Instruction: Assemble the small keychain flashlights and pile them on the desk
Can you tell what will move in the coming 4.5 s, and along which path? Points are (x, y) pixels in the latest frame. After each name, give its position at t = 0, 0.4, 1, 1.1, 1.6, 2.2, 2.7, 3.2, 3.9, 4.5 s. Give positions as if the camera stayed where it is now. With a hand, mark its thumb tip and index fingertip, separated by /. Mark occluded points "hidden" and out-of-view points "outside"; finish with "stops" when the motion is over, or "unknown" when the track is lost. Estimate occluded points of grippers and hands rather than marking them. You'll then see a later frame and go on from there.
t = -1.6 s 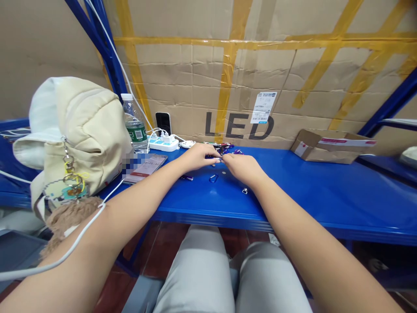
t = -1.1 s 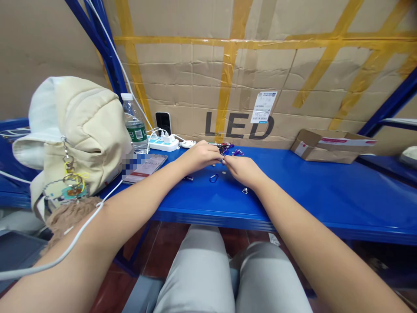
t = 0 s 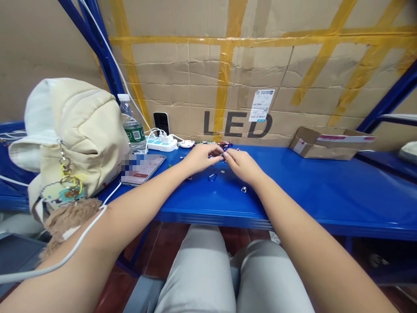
left hand: (222, 158)/(225, 155) (222, 155)/(225, 151) (224, 155)/(227, 151) (225, 156)/(227, 152) (226, 156)/(228, 152) (226, 155)/(231, 150) (226, 154)/(231, 150) (226, 155)/(231, 150) (228, 155)/(233, 152) (223, 155)/(228, 154)
right hand: (224, 154)/(225, 162) (225, 147)/(225, 153) (226, 145)/(217, 157) (226, 145)/(217, 156) (225, 146)/(218, 153) (227, 147)/(219, 151) (228, 143)/(218, 151) (227, 147)/(219, 152) (226, 145)/(218, 152) (223, 150)/(229, 157)

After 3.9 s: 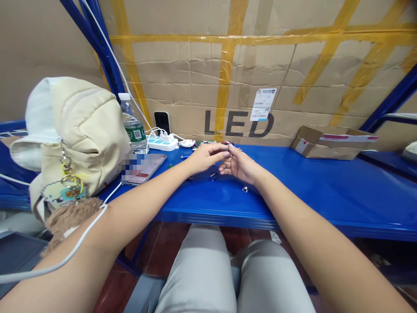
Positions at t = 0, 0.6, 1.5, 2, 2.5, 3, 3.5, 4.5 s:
blue-violet mini flashlight: (226, 150) (224, 153) (223, 153) (220, 156) stops
purple mini flashlight: (188, 177) (188, 177) (188, 177) (188, 177) (188, 177) (188, 177) (187, 177) (216, 161)
left hand: (229, 154)/(234, 151) (224, 155)/(229, 153) (222, 154)/(226, 153) (220, 160)/(221, 160) (218, 159)/(220, 158) (212, 169)/(215, 167) (183, 178)/(188, 174) (216, 164)/(221, 163)
right hand: (227, 144)/(219, 151) (224, 149)/(230, 157) (226, 152)/(224, 158) (227, 162)/(225, 162) (226, 159)/(228, 164) (227, 158)/(229, 167) (244, 154)/(245, 162) (226, 163)/(229, 171)

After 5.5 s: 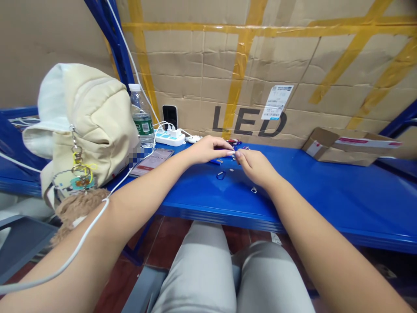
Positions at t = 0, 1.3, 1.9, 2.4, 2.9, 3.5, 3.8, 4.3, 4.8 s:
purple mini flashlight: (230, 154) (225, 156) (211, 164) (205, 169) stops
blue mini flashlight: (215, 162) hidden hidden (216, 161) (217, 161) (220, 154) (224, 157) (224, 168) (227, 164)
silver end cap with ring: (254, 190) (254, 190) (254, 190) (255, 190) (246, 178) (228, 156) (229, 157) (227, 169) (231, 167)
left hand: (232, 153)/(234, 152) (231, 150)/(221, 157) (212, 168)/(213, 167) (214, 161)/(217, 156) (215, 164)/(218, 161) (216, 157)/(219, 155) (220, 160)/(224, 159) (219, 169)/(222, 170) (225, 166)/(230, 165)
right hand: (236, 152)/(239, 164) (233, 155)/(234, 163) (244, 166)/(249, 172) (251, 185)/(262, 191) (244, 181)/(249, 182) (225, 159)/(230, 157) (226, 159)/(226, 158) (226, 173)/(218, 151) (229, 169)/(226, 149)

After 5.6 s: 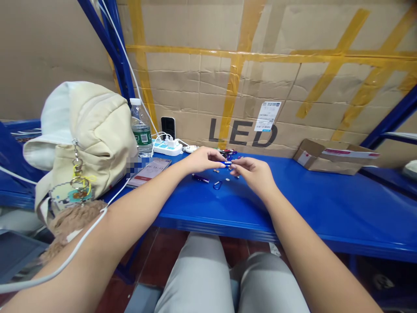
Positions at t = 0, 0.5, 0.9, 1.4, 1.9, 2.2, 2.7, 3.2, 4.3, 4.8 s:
blue mini flashlight: (226, 163) (229, 163) (217, 150) (214, 155) (214, 157) (215, 160) (219, 165) (219, 167) (200, 150) hidden
blue carabiner clip: (218, 185) (218, 185) (218, 185) (215, 180) (218, 182) (226, 165) (226, 167) (227, 166) hidden hidden
left hand: (224, 167)/(227, 163) (228, 166)/(230, 166) (217, 151)/(221, 147) (218, 155)/(222, 156) (223, 159)/(219, 163) (225, 164)/(216, 168) (226, 166)/(221, 174) (226, 167)/(224, 172) (201, 141)/(202, 141) (205, 182)/(210, 176)
right hand: (231, 165)/(232, 165) (233, 163)/(235, 166) (223, 184)/(219, 180) (219, 181)/(219, 183) (220, 181)/(220, 182) (226, 168)/(226, 171) (227, 169)/(229, 169) (227, 167)/(229, 171) (230, 166)/(229, 165) (226, 175)/(219, 170)

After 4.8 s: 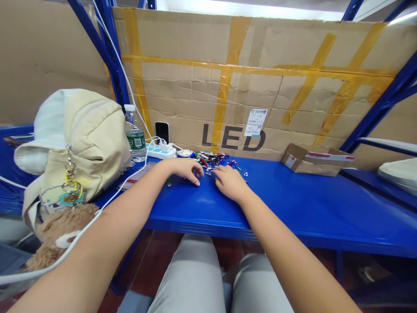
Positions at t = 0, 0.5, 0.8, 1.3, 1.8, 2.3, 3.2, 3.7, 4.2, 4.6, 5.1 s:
purple mini flashlight: (194, 179) (203, 172) (205, 171) (209, 175) (205, 170) (202, 165) hidden hidden hidden hidden hidden
purple mini flashlight: (243, 181) (243, 181) (243, 181) (243, 181) (243, 181) (236, 175) (223, 171) (223, 172) (223, 172) (222, 172) hidden
left hand: (197, 185)/(201, 179) (207, 169)/(207, 167) (209, 176)/(209, 172) (214, 175)/(213, 170) (210, 166)/(211, 163) (204, 169)/(207, 166) (207, 171)/(211, 170) (208, 172)/(213, 173) (206, 169)/(211, 170) (206, 171)/(211, 174) (209, 177)/(216, 179)
right hand: (217, 178)/(211, 173) (216, 181)/(210, 180) (218, 171)/(217, 164) (216, 170)/(215, 167) (252, 153)/(252, 148) (234, 174)/(229, 171) (229, 175)/(221, 171) (229, 175)/(222, 174) (228, 174)/(221, 174) (226, 175)/(218, 172) (219, 179)/(214, 179)

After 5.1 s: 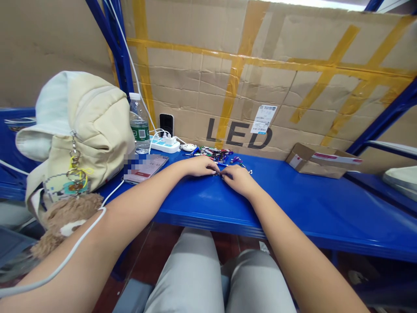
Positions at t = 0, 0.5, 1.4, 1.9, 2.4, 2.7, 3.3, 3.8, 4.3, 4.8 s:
left hand: (214, 173)/(221, 175) (216, 163)/(219, 153) (219, 176)/(223, 166) (207, 155)/(208, 144) (209, 157)/(207, 151) (214, 166)/(217, 155) (216, 172)/(224, 160) (216, 169)/(222, 158) (213, 166)/(217, 154) (218, 171)/(224, 162)
right hand: (224, 176)/(219, 175) (219, 172)/(218, 173) (222, 166)/(221, 164) (221, 176)/(220, 176) (219, 175)/(219, 175) (223, 165)/(223, 166) (221, 166)/(220, 166) (221, 169)/(216, 165) (215, 178)/(215, 177) (220, 166)/(219, 165)

